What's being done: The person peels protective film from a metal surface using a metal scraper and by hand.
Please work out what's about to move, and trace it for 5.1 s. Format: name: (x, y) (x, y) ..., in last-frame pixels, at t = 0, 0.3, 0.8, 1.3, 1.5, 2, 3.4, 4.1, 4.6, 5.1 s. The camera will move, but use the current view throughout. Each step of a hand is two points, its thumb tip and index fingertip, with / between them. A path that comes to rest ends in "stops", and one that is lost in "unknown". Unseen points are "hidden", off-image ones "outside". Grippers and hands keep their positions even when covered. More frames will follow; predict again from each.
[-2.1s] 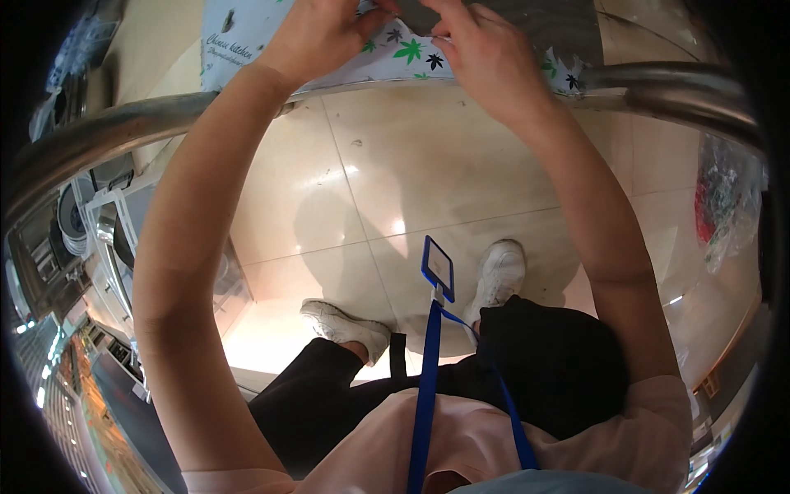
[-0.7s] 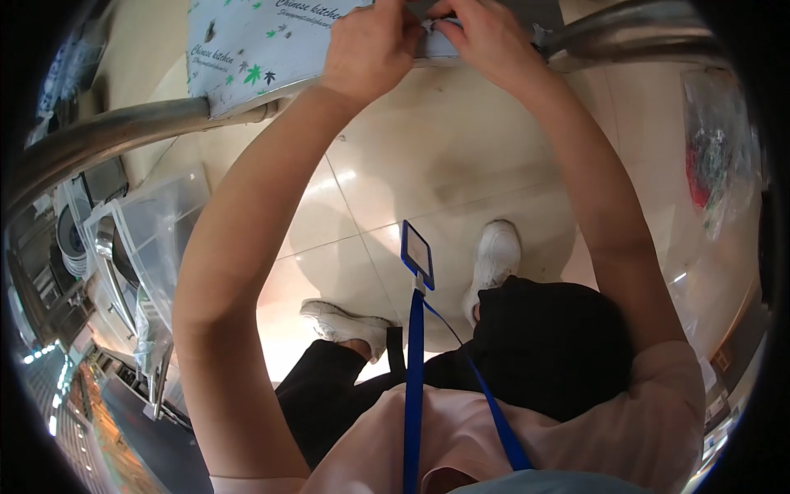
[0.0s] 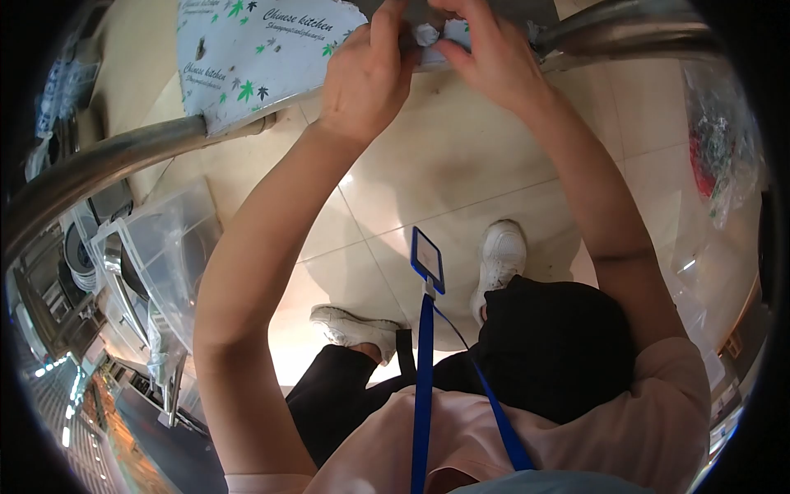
small crumpled film scrap: (426, 35) (427, 38) (430, 53) (443, 71) (446, 85) (415, 52) (406, 27) (357, 149) hidden hidden
left hand: (407, 47)/outside (409, 51)/(404, 25) (424, 66)/(420, 27) (431, 72)/(434, 51) (437, 75)/(440, 57) (424, 46)/outside (425, 35)/(414, 24) unknown
right hand: (446, 35)/outside (454, 44)/outside (454, 53)/(448, 20) (467, 73)/(465, 41) (472, 76)/(470, 40) (465, 40)/outside (505, 62)/(464, 69) unknown

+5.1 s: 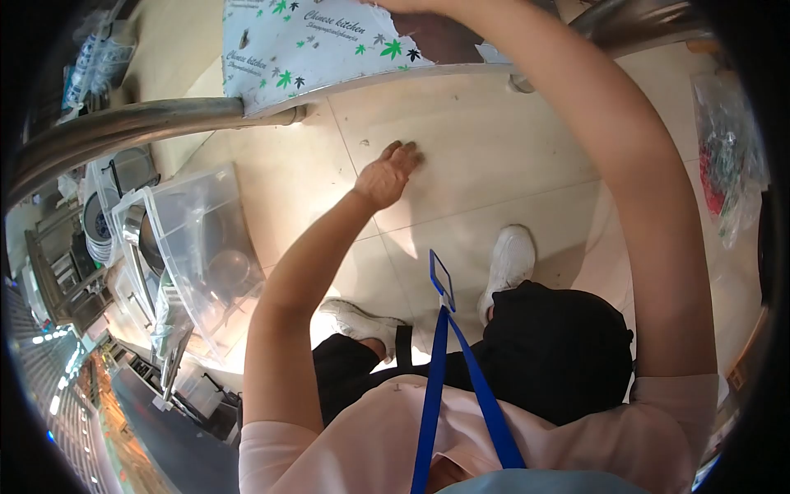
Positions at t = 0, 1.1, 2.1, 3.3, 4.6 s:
leaf-patterned protective film sheet: (299, 43) (299, 43) (277, 23) (280, 42) (272, 42)
left hand: (404, 176)/(417, 158) outside (383, 60)/(398, 47) (399, 51)/(386, 27) (364, 45)/(333, 34)
right hand: (363, 9)/outside (469, 52)/(468, 43) (491, 47)/(493, 48) (446, 43)/(443, 45) (456, 28)/(448, 17)

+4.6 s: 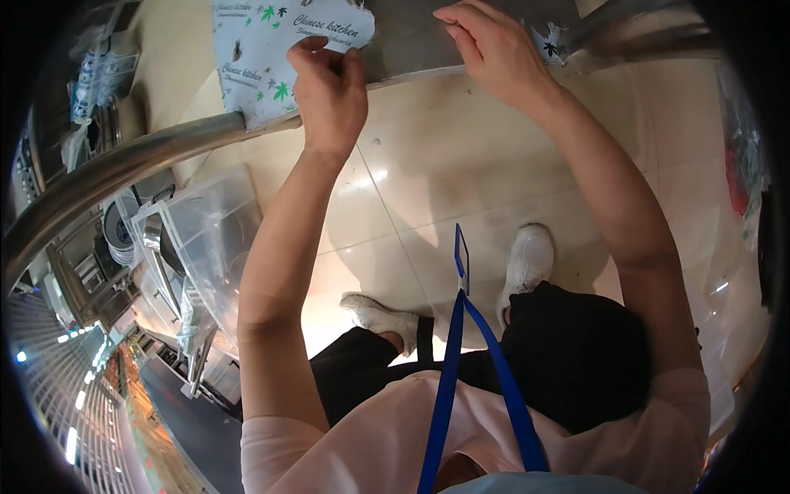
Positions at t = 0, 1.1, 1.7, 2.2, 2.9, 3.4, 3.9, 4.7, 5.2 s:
leaf-patterned protective film sheet: (269, 47) (253, 44) (251, 2) (245, 4) outside outside (232, 11) (223, 27) (219, 47)
left hand: (357, 53)/(322, 44) (342, 21)/(314, 12) outside outside outside outside (357, 11)/outside (302, 36)/(273, 28) (304, 61)/(287, 36)

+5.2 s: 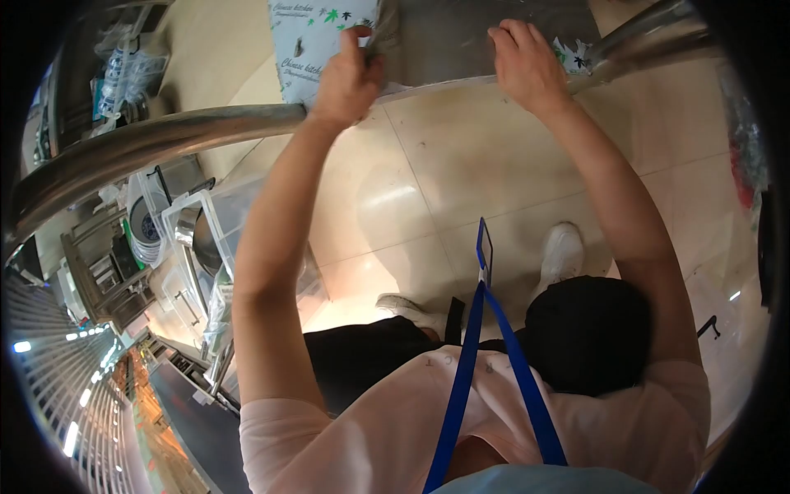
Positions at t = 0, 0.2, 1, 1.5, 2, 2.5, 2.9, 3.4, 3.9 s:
leaf-patterned protective film sheet: (309, 31) (303, 30) (327, 26) (322, 36) (314, 71) (316, 27) stops
flat metal scraper: hidden hidden hidden hidden (438, 75) (444, 79) (450, 90) (432, 85) (430, 93)
left hand: (377, 59)/(362, 35) (364, 57)/(348, 37) (399, 84)/(421, 67) (364, 101)/(371, 86) (410, 83)/(414, 61) (413, 79)/(423, 42) (405, 77)/(422, 57) (390, 83)/(410, 58) (396, 93)/(421, 66)
right hand: (500, 50)/(492, 31) (503, 49)/(494, 30) (508, 44)/(506, 30) (468, 61)/(460, 52) (470, 72)/(469, 63) (471, 73)/(474, 63) (470, 75)/(459, 90) (446, 89)/(447, 80) (447, 91)/(442, 85)

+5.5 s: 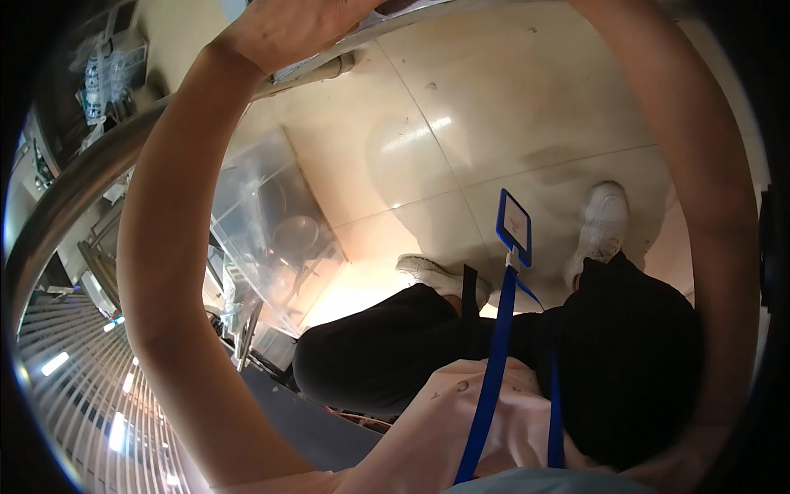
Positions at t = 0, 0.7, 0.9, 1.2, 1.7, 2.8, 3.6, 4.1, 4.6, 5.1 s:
flat metal scraper: hidden outside outside (419, 5) (384, 29) (381, 22) (398, 29) (418, 22) (416, 19) (414, 16)

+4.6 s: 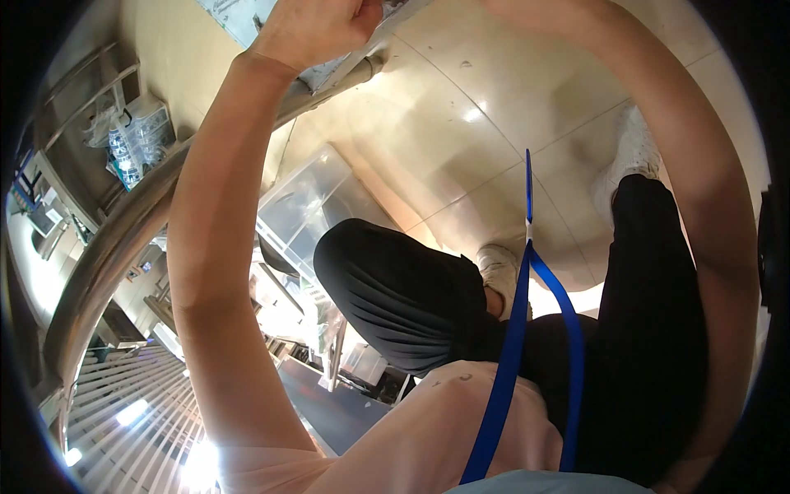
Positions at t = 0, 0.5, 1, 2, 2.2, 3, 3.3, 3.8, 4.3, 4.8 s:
leaf-patterned protective film sheet: (237, 15) (237, 15) (237, 15) outside outside outside stops
left hand: outside outside outside (381, 10)/outside (395, 3)/outside outside outside outside outside unknown

